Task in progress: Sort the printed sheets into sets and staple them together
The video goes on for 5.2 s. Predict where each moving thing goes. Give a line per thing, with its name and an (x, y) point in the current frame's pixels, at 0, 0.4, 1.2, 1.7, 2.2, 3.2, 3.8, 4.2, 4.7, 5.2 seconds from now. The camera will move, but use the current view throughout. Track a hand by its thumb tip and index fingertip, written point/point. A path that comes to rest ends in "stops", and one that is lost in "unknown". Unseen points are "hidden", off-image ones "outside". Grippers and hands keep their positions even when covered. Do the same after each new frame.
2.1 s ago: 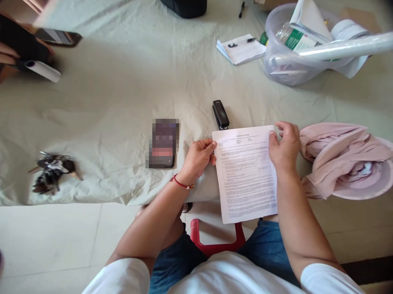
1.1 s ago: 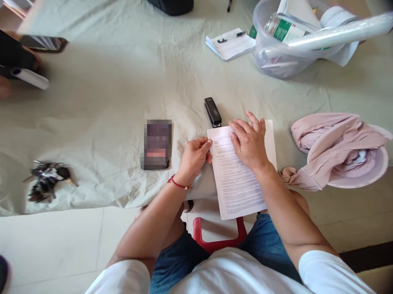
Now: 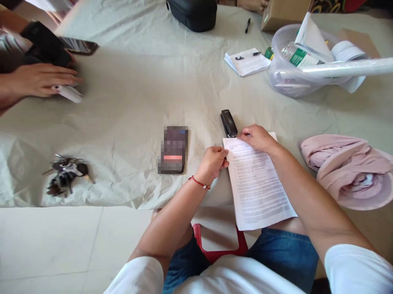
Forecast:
stack of printed sheets: (257, 179) (258, 173) (257, 174) (258, 174) (258, 174) (250, 179) (237, 156) (251, 147) (247, 142) (250, 141)
left hand: (228, 152)/(227, 154) (229, 156)/(229, 158) (228, 155)/(230, 157) (228, 157)/(230, 161) (228, 156)/(230, 160) (232, 158)/(229, 163) (208, 139)/(205, 144) (227, 144)/(228, 152) (230, 147)/(229, 155) (225, 142)/(227, 147)
right hand: (237, 136)/(244, 142) (239, 132)/(243, 138) (240, 137)/(227, 131) (239, 141)/(227, 131) (238, 144)/(225, 132) (276, 134)/(269, 140) (260, 141)/(259, 141) (270, 134)/(274, 134) (267, 134)/(266, 133) (263, 138)/(267, 132)

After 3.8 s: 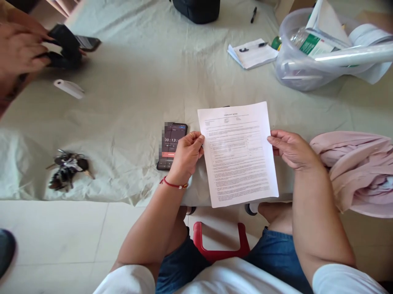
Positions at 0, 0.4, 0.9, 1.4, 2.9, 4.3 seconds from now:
stack of printed sheets: (238, 154) (254, 144) (250, 138) (253, 138) (267, 141) (261, 140)
left hand: (208, 135)/(205, 140) (227, 140)/(228, 149) (231, 144)/(230, 152) (225, 137)/(228, 144) (226, 144)/(219, 142) (221, 138)/(220, 143)
right hand: (264, 137)/(263, 138) (275, 130)/(280, 130) (272, 130)/(271, 129) (268, 135)/(272, 128) (289, 135)/(290, 127) (278, 131)/(282, 125)

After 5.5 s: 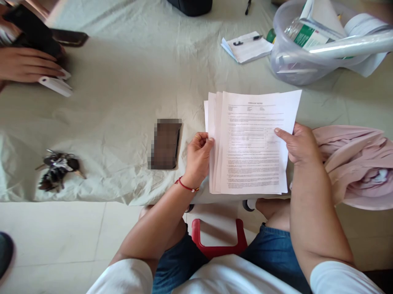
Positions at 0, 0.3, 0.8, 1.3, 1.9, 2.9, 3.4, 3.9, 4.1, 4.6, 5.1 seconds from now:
stack of printed sheets: (253, 143) (258, 142) (257, 142) (262, 139) (258, 141) (256, 144) (258, 143) (257, 144) (255, 144) (254, 145) (259, 143)
left hand: (215, 138)/(209, 139) (216, 139)/(210, 140) (213, 138)/(209, 139) (216, 140)/(207, 136) (215, 139)/(219, 142) (218, 136)/(212, 143) (217, 141)/(207, 133) (215, 135)/(215, 139) (218, 137)/(215, 141) (213, 139)/(212, 142) (213, 141)/(212, 136)
right hand: (268, 129)/(273, 123) (276, 127)/(279, 123) (274, 127)/(277, 123) (284, 126)/(285, 120) (276, 128)/(279, 120) (276, 128)/(279, 124) (282, 127)/(284, 122) (279, 126)/(280, 123) (277, 126)/(278, 122) (276, 124)/(283, 123) (286, 125)/(289, 120)

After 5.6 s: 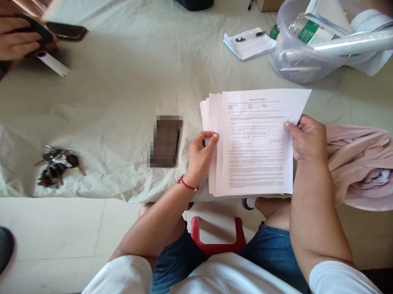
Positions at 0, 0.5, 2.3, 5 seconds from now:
stack of printed sheets: (256, 142) (258, 142) (292, 137) (252, 156)
left hand: (218, 133)/(216, 138) (215, 138)/(211, 141) (210, 136)/(205, 140) (211, 136)/(209, 143)
right hand: (283, 124)/(285, 120) (287, 120)/(294, 121) (322, 116)/(327, 117) (267, 129)/(273, 128)

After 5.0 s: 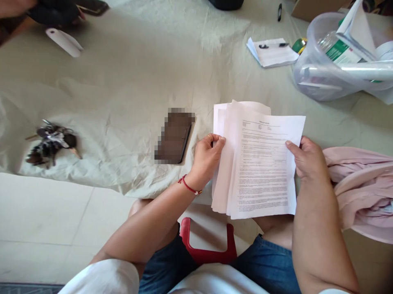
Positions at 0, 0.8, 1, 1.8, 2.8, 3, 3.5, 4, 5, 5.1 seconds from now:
stack of printed sheets: (263, 165) (266, 161) (272, 155) (276, 155) (288, 154) (278, 157) (261, 163) (278, 154) (274, 154) (274, 154)
left hand: (225, 139)/(222, 145) (228, 139)/(227, 143) (226, 142)/(228, 143) (230, 139)/(222, 132) (233, 139)/(228, 138) (236, 139)/(230, 136) (237, 138)/(230, 137) (229, 132)/(229, 143) unknown
right hand: (281, 141)/(287, 140) (286, 142)/(294, 138) (297, 142)/(305, 136) (305, 144)/(311, 137) (317, 142)/(326, 130) (303, 142)/(309, 133) (280, 142)/(285, 136) (305, 143)/(319, 137) (297, 143)/(308, 133) (299, 143)/(309, 132)

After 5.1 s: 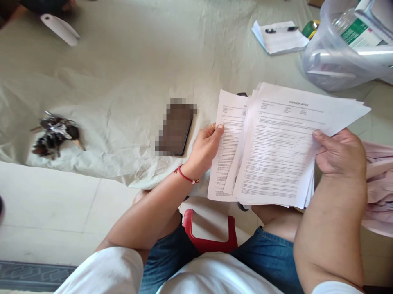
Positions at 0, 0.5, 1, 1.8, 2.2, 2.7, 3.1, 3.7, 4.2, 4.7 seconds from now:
stack of printed sheets: (281, 147) (284, 147) (283, 146) (267, 149) (265, 149) (278, 146) (275, 148) (274, 147) (269, 148) (264, 149)
left hand: (229, 121)/(229, 134) (227, 122)/(228, 133) (229, 123)/(232, 133) (243, 131)/(243, 136) (241, 128)/(244, 136) (235, 127)/(239, 133) (236, 125)/(237, 133) (239, 129)/(240, 137) stops
right hand: (308, 135)/(319, 124) (311, 136)/(323, 125) (310, 135)/(321, 129) (294, 132)/(297, 122) (293, 132)/(297, 120) (305, 133)/(313, 121) (300, 132)/(308, 120) (298, 133)/(306, 122) (295, 133)/(300, 122) (288, 133)/(295, 123)

